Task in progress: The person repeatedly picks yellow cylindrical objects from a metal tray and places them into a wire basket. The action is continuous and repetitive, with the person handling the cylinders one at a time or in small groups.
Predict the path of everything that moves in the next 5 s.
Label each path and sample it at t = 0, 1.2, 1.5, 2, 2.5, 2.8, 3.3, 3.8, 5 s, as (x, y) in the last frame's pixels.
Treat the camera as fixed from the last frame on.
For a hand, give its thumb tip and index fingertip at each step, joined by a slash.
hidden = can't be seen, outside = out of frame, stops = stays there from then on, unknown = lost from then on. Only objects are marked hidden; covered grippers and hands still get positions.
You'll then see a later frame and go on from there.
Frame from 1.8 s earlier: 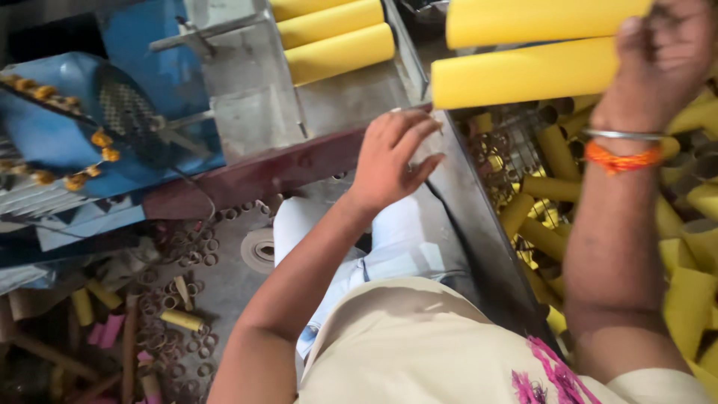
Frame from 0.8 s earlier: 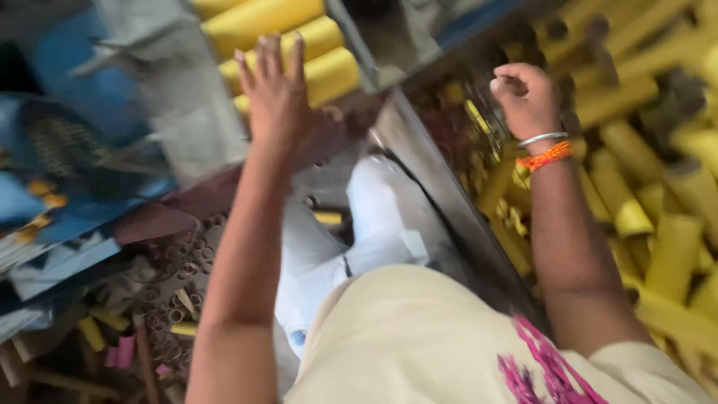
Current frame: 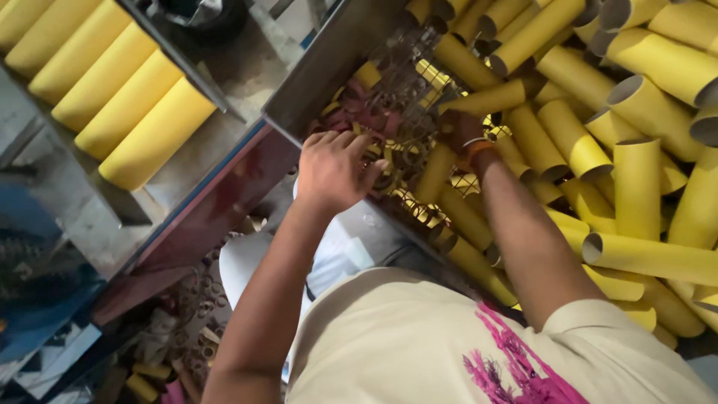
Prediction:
pair of yellow cardboard tubes: (460, 129) (340, 35) (151, 122) (164, 135) (114, 113) stops
pair of yellow cardboard tubes: hidden hidden hidden hidden (404, 54) (416, 47) (417, 53) (201, 90) (166, 132)
left hand: (384, 164)/(368, 144) (305, 188)/(299, 191) (231, 163)/(129, 125) (236, 163)/(157, 101) (385, 140)/(368, 100) (384, 137)/(365, 119) (371, 138)/(361, 116) (227, 175)/(201, 165) (221, 164)/(151, 113)
right hand: (442, 135)/(448, 118) outside (218, 44)/(196, 10) (352, 46)/(354, 34) (429, 119)/(433, 90) (412, 101)/(416, 73) (481, 31)/(470, 20) (323, 1)/outside (382, 60)/(375, 56)

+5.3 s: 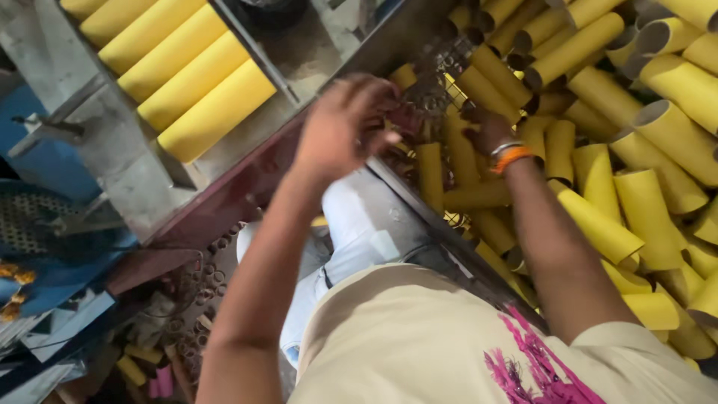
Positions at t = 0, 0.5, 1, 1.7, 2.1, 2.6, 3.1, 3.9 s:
pair of yellow cardboard tubes: hidden hidden (480, 157) (354, 25) (235, 67) (222, 83) (177, 59) (177, 59)
left hand: (389, 137)/(375, 84) (427, 151)/(414, 128) (419, 149)/(407, 139) (259, 148)/(265, 155) (244, 124)/(159, 60) (269, 124)/(216, 65) (433, 138)/(417, 108) (426, 124)/(409, 105)
right hand: (465, 131)/(463, 114) (469, 140)/(466, 124) (503, 139)/(489, 127) outside (255, 23)/(244, 8) (452, 57)/(452, 55) (416, 158)/(413, 138) (500, 121)/(512, 108)

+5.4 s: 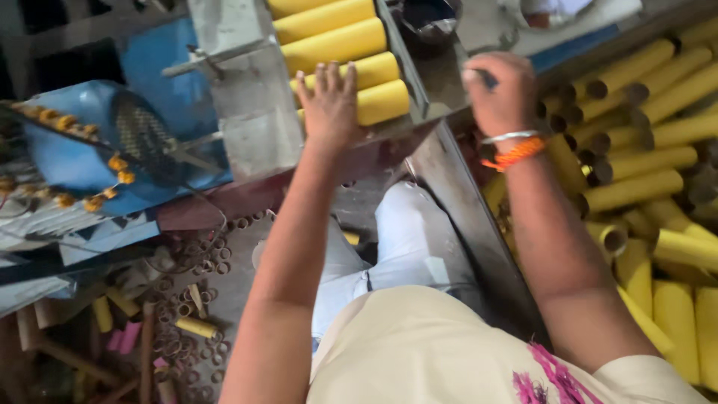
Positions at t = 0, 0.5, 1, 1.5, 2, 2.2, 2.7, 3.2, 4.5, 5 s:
pair of yellow cardboard tubes: (359, 90) (338, 60) (338, 60) (338, 60) (338, 60) (338, 60) (338, 60) (338, 60) hidden hidden
pair of yellow cardboard tubes: hidden (526, 221) (526, 221) (550, 184) (591, 123) (505, 102) (363, 92) (334, 57) stops
pair of yellow cardboard tubes: hidden hidden hidden hidden hidden hidden hidden (565, 181) (596, 137) (495, 100)
left hand: (370, 137)/(348, 61) (521, 179)/(525, 130) (516, 183)/(514, 160) (510, 176)/(508, 161) (475, 157)/(471, 129) (412, 140)/(399, 116) (371, 138)/(347, 57) (456, 150)/(451, 96) (506, 216)/(504, 207) (404, 187)/(400, 184)
right hand: (470, 81)/(472, 72) (536, 219)/(541, 205) (517, 189)/(518, 169) (461, 217)/(460, 199) (656, 118)/(657, 103) (582, 78)/(573, 68) (404, 73)/(416, 53) (583, 195)/(593, 192) (641, 155)/(646, 145) (561, 76)/(575, 55)

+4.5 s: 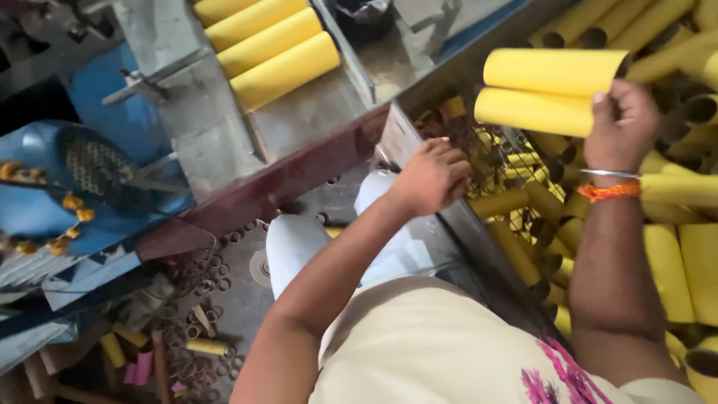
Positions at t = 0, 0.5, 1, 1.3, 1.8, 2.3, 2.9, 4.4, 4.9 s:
pair of yellow cardboard tubes: (550, 90) (437, 67) (308, 59) (311, 80) (276, 45) stops
pair of yellow cardboard tubes: hidden hidden hidden hidden hidden hidden hidden (309, 84) (267, 46)
left hand: (465, 183)/(462, 174) (355, 168)/(352, 166) (298, 122)/(231, 57) (311, 129)/(269, 63) (441, 149)/(437, 95) (482, 171)/(475, 149) (477, 163)/(467, 145) (322, 131)/(291, 54) (476, 169)/(480, 110)
right hand: (596, 101)/(599, 91) (497, 31)/(507, 7) (358, 12)/outside (362, 53)/(363, 40) (529, 178)/(530, 163) (461, 228)/(451, 206) (464, 208)/(461, 195) (459, 44)/(462, 35) (514, 146)/(523, 119)

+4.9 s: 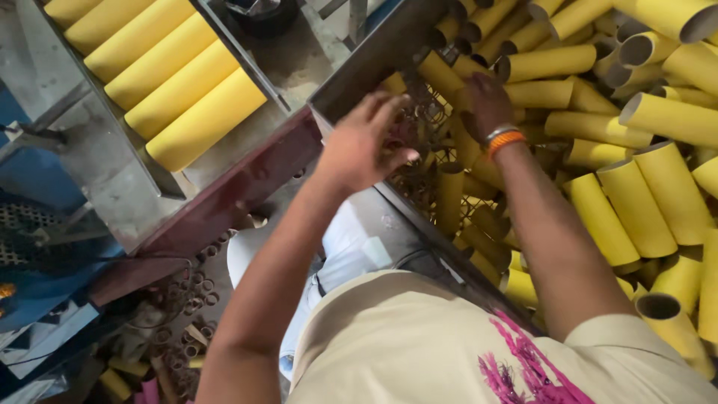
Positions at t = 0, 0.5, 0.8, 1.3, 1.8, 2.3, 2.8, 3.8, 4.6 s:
pair of yellow cardboard tubes: hidden hidden hidden (464, 77) (212, 83) (215, 99) (168, 73) stops
pair of yellow cardboard tubes: hidden hidden hidden hidden hidden hidden hidden (472, 10) (279, 68)
left hand: (411, 156)/(399, 95) (417, 143)/(407, 118) (411, 137)/(404, 124) (376, 152)/(376, 143) (230, 138)/(140, 90) (247, 142)/(183, 84) (413, 155)/(403, 127) (328, 159)/(326, 153) (191, 125)/(126, 87)
right hand: (466, 112)/(469, 82) (486, 119)/(472, 100) (445, 170)/(436, 162) (528, 41)/(523, 45) (248, 27)/(231, 7) (436, 31)/(442, 9) (451, 181)/(443, 170) outside (319, 43)/(301, 23)

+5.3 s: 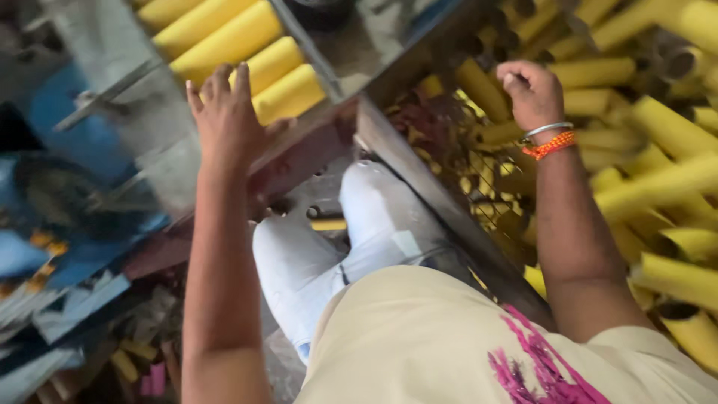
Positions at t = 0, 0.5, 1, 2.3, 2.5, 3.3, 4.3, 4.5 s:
pair of yellow cardboard tubes: (275, 81) (211, 64) (211, 64) (211, 64) (211, 64) (211, 64) (211, 64) hidden
pair of yellow cardboard tubes: hidden hidden hidden (249, 103) (252, 91) (218, 78) stops
pair of yellow cardboard tubes: hidden hidden hidden hidden hidden hidden (487, 182) (515, 122)
left hand: (295, 123)/(246, 62) (448, 148)/(444, 121) (444, 141)/(436, 127) (51, 252)/(24, 237) (55, 254)/(24, 238) (179, 198)/(142, 171) (447, 161)/(449, 133) (422, 163)/(421, 132)
right hand: (503, 80)/(498, 72) (492, 147)/(490, 136) (538, 112)/(548, 106) (316, 29)/(318, 24) (308, 22)/(313, 20) (446, 57)/(454, 45) (519, 174)/(508, 166) (562, 122)/(556, 111)

